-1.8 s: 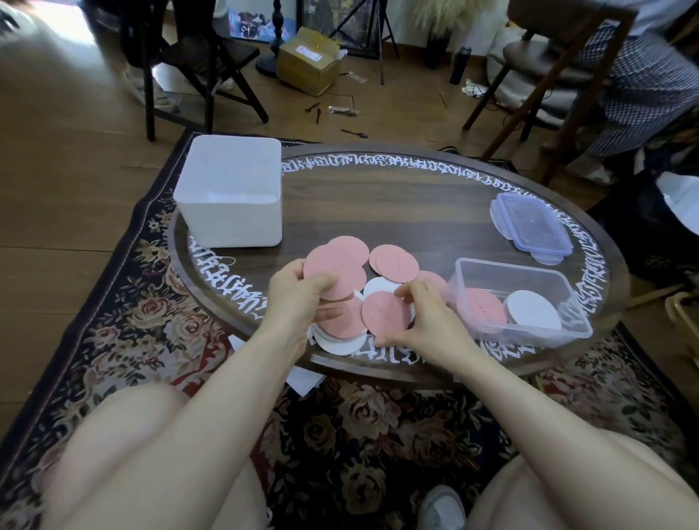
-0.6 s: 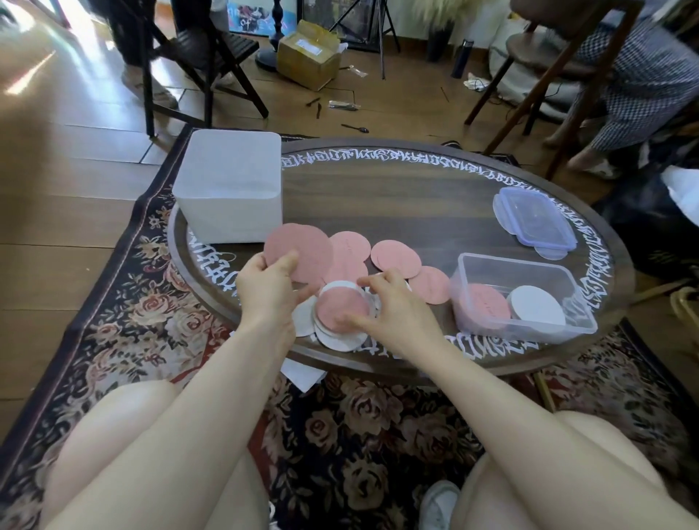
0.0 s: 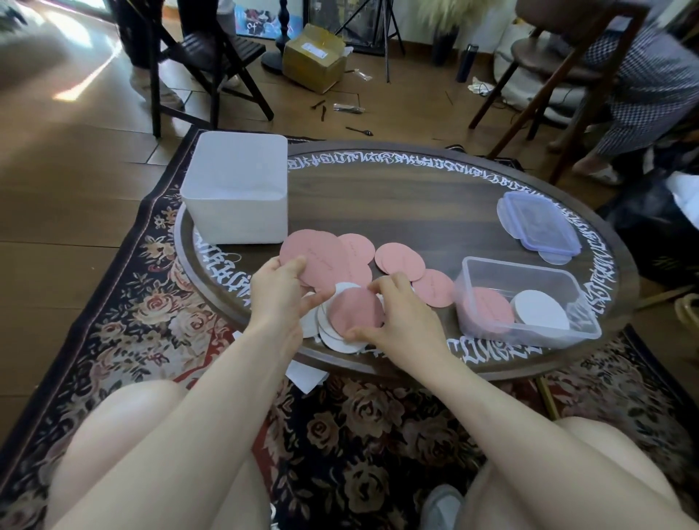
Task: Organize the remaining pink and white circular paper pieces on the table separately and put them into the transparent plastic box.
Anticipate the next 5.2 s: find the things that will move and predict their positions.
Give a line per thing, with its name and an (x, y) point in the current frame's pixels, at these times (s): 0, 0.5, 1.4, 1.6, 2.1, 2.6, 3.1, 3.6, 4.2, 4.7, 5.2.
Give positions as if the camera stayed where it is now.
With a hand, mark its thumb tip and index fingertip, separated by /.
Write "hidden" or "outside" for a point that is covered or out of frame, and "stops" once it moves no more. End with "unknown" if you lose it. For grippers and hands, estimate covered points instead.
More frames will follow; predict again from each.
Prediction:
stack of pink paper circles: (313, 258) (337, 267) (404, 333) (408, 336) (413, 338) (428, 299) (500, 296) (491, 306) stops
pink paper circle: (355, 313) (380, 313) hidden hidden hidden hidden hidden hidden hidden hidden hidden
white paper circle: hidden hidden hidden hidden hidden hidden (363, 313) (363, 313) (352, 305) (352, 296) (311, 257)
left hand: (303, 259)/(310, 257) (322, 263)/(331, 267) (401, 324)/(396, 320) (399, 332)/(404, 324) (404, 338)/(406, 337) (402, 302)/(403, 297) (366, 282)/(380, 279) (361, 284)/(375, 279) (321, 266)/(334, 265) (343, 286)/(340, 276) (304, 256)/(305, 252)
right hand: (344, 332)/(367, 293) (385, 309)/(388, 313) (416, 340)/(428, 337) (418, 345)/(425, 338) (426, 348)/(429, 342) (453, 303)/(463, 301) (517, 295)/(521, 296) (512, 302)/(517, 294) (351, 317)/(373, 294) (369, 292)/(377, 289) (353, 293)/(363, 281)

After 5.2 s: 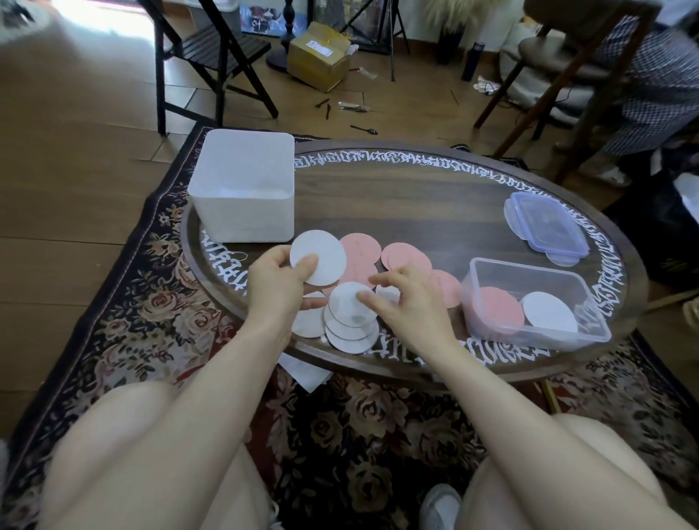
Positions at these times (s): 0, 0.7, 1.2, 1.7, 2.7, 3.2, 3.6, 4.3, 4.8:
white paper circle: (318, 257) (311, 263) (313, 265) (342, 270) (320, 265) (390, 307) (413, 322) (417, 336) (419, 315)
white paper circle: (353, 304) (358, 306) (364, 313) (361, 279) hidden hidden hidden hidden hidden
white paper circle: hidden hidden (344, 320) (344, 320) (367, 305) hidden hidden hidden hidden
left hand: (310, 255)/(312, 252) (301, 259)/(308, 251) (303, 262)/(310, 254) (336, 262)/(347, 266) (311, 263)/(313, 259) (389, 298)/(389, 290) (408, 316)/(393, 316) (409, 332)/(414, 329) (405, 310)/(406, 312)
right hand: (359, 293)/(369, 281) (359, 308)/(372, 270) (363, 316)/(374, 294) (382, 281)/(384, 272) (384, 291)/(391, 289) (403, 317)/(416, 295) (423, 332)/(438, 328) (426, 343)/(438, 333) (432, 321)/(443, 312)

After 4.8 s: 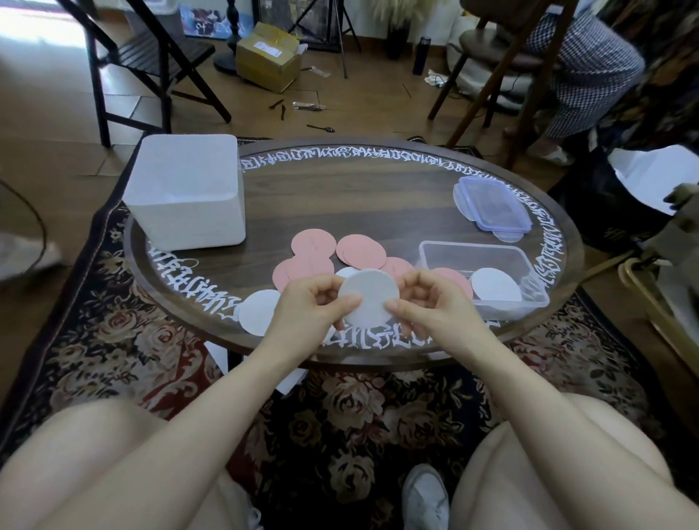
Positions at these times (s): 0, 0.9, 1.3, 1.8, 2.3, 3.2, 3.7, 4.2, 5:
white paper circle: (368, 298) (499, 282) stops
white paper circle: (355, 283) (355, 283) (355, 283) (354, 284) (355, 305) (336, 284) (302, 277) (313, 284) (266, 254)
white paper circle: hidden (361, 307) (361, 307) (361, 307) (361, 307) (361, 307) (369, 321) (347, 294) hidden
left hand: (357, 296)/(358, 298) (322, 303)/(314, 281) (320, 305)/(313, 280) (321, 321)/(307, 283) (320, 322)/(307, 284) (332, 280)/(329, 282) (297, 270)/(298, 275) (308, 279)/(321, 269) (256, 254)/(259, 248)
right hand: (384, 304)/(392, 293) (522, 289)/(522, 275) (520, 270)/(513, 259) (359, 295)/(356, 278) (351, 321)/(367, 303) (380, 279)/(377, 286) (362, 344)/(385, 305) (377, 284)/(377, 288) (334, 339)/(309, 323)

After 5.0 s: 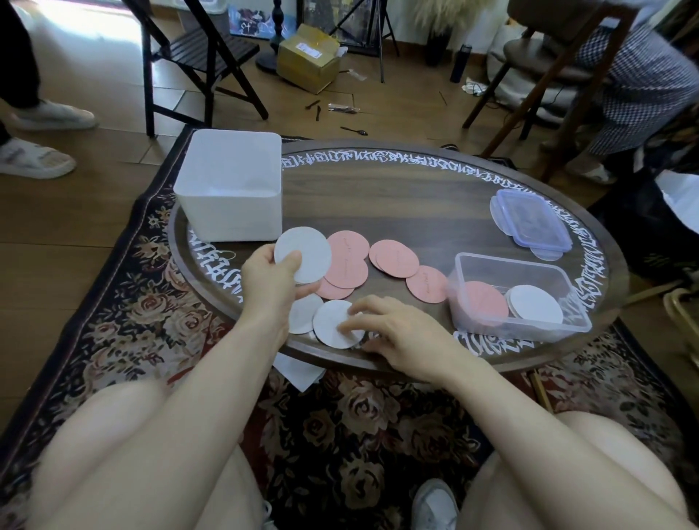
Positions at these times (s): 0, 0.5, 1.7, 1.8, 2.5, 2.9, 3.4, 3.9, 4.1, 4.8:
white paper circle: (303, 255) (313, 259) (344, 278) (349, 281) (356, 284) (381, 310) (388, 320) (385, 318) (387, 319) (539, 265)
white paper circle: (337, 323) (384, 325) (394, 290) (395, 287) (393, 288) hidden hidden hidden hidden hidden
left hand: (293, 254)/(296, 248) (302, 258)/(306, 251) (335, 274)/(343, 269) (343, 276)/(352, 267) (364, 284)/(368, 271) (368, 308)/(374, 305) (376, 318)/(370, 317) (374, 315)/(374, 307) (378, 315)/(374, 312) (379, 321)/(382, 295)
right hand: (362, 345)/(338, 326) (379, 346)/(390, 323) (409, 293)/(407, 293) (408, 291)/(410, 296) (407, 296)/(405, 292) (390, 319)/(392, 319) (389, 329)/(392, 323) (398, 327)/(404, 323) (399, 326)/(407, 322) (547, 270)/(561, 261)

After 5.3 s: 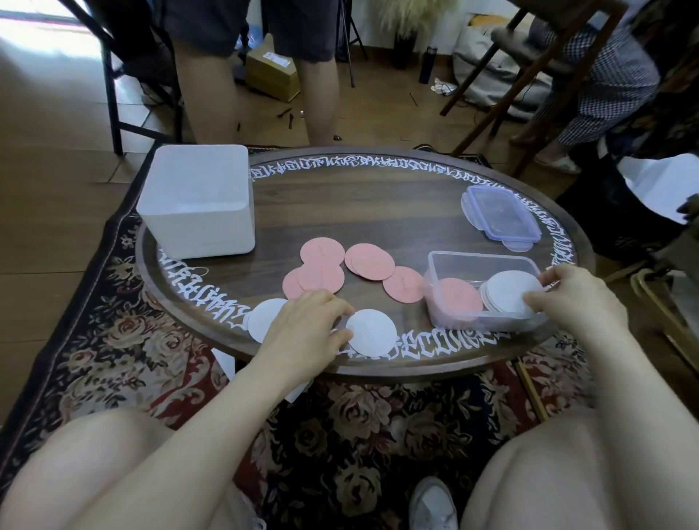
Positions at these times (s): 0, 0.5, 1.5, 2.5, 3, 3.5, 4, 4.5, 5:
white paper circle: (370, 332) (370, 332) (365, 334) (368, 295) (353, 291) (356, 295) hidden hidden hidden
white paper circle: (265, 319) (265, 319) (280, 319) (313, 299) (324, 294) (329, 289) (364, 312) (363, 323) (358, 303)
left hand: (353, 324)/(355, 308) (349, 325)/(351, 312) (288, 328)/(262, 292) (303, 287)/(314, 288) (334, 282)/(342, 282) (345, 297)/(346, 273) (350, 307)/(346, 307) (359, 318)/(354, 316) (351, 303)/(344, 309)
right hand: (528, 296)/(534, 285) (512, 282)/(516, 271) (362, 350)/(382, 313) (396, 303)/(399, 296) (376, 310)/(383, 306) (382, 295)/(382, 291) (372, 318)/(373, 317) (371, 329)/(376, 327) (376, 311)/(389, 308)

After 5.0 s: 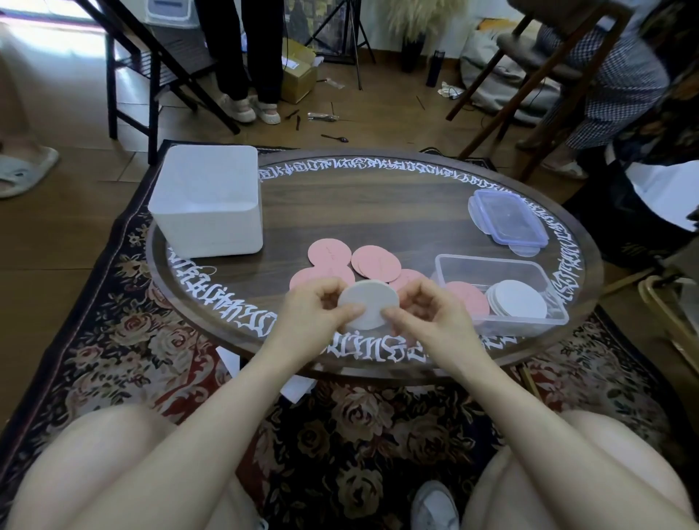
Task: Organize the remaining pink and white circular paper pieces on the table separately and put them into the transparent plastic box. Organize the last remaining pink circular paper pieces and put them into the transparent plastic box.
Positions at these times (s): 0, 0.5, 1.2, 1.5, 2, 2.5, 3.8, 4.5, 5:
white paper circle: (368, 304) (518, 287) (522, 297) (532, 285) stops
transparent plastic box: (500, 294) (500, 294) (500, 294) (498, 293) (508, 281) stops
pink paper circle: (407, 280) (407, 280) (407, 280) (407, 280) (407, 280) (405, 281) (420, 335) stops
pink paper circle: (377, 263) (377, 263) (377, 263) (377, 263) (377, 263) (377, 258) (374, 316) stops
pink paper circle: hidden hidden hidden hidden (362, 255) (362, 253) (372, 284) stops
pink paper circle: (331, 273) (331, 273) (331, 273) (331, 273) (331, 273) (338, 277) (336, 311) stops
left hand: (360, 304)/(353, 310) (362, 317)/(362, 304) (365, 316)/(366, 304) (367, 316)/(366, 303) (370, 314)/(370, 300) (339, 286)/(334, 243) (346, 324)/(340, 265) (340, 327)/(343, 280) (340, 335)/(339, 287)
right hand: (384, 312)/(398, 310) (531, 286)/(538, 280) (514, 278)/(517, 274) (460, 331)/(468, 322) (462, 300)/(466, 292) (374, 291)/(379, 257) (420, 350)/(429, 317) (411, 354)/(419, 309) (413, 354)/(421, 310)

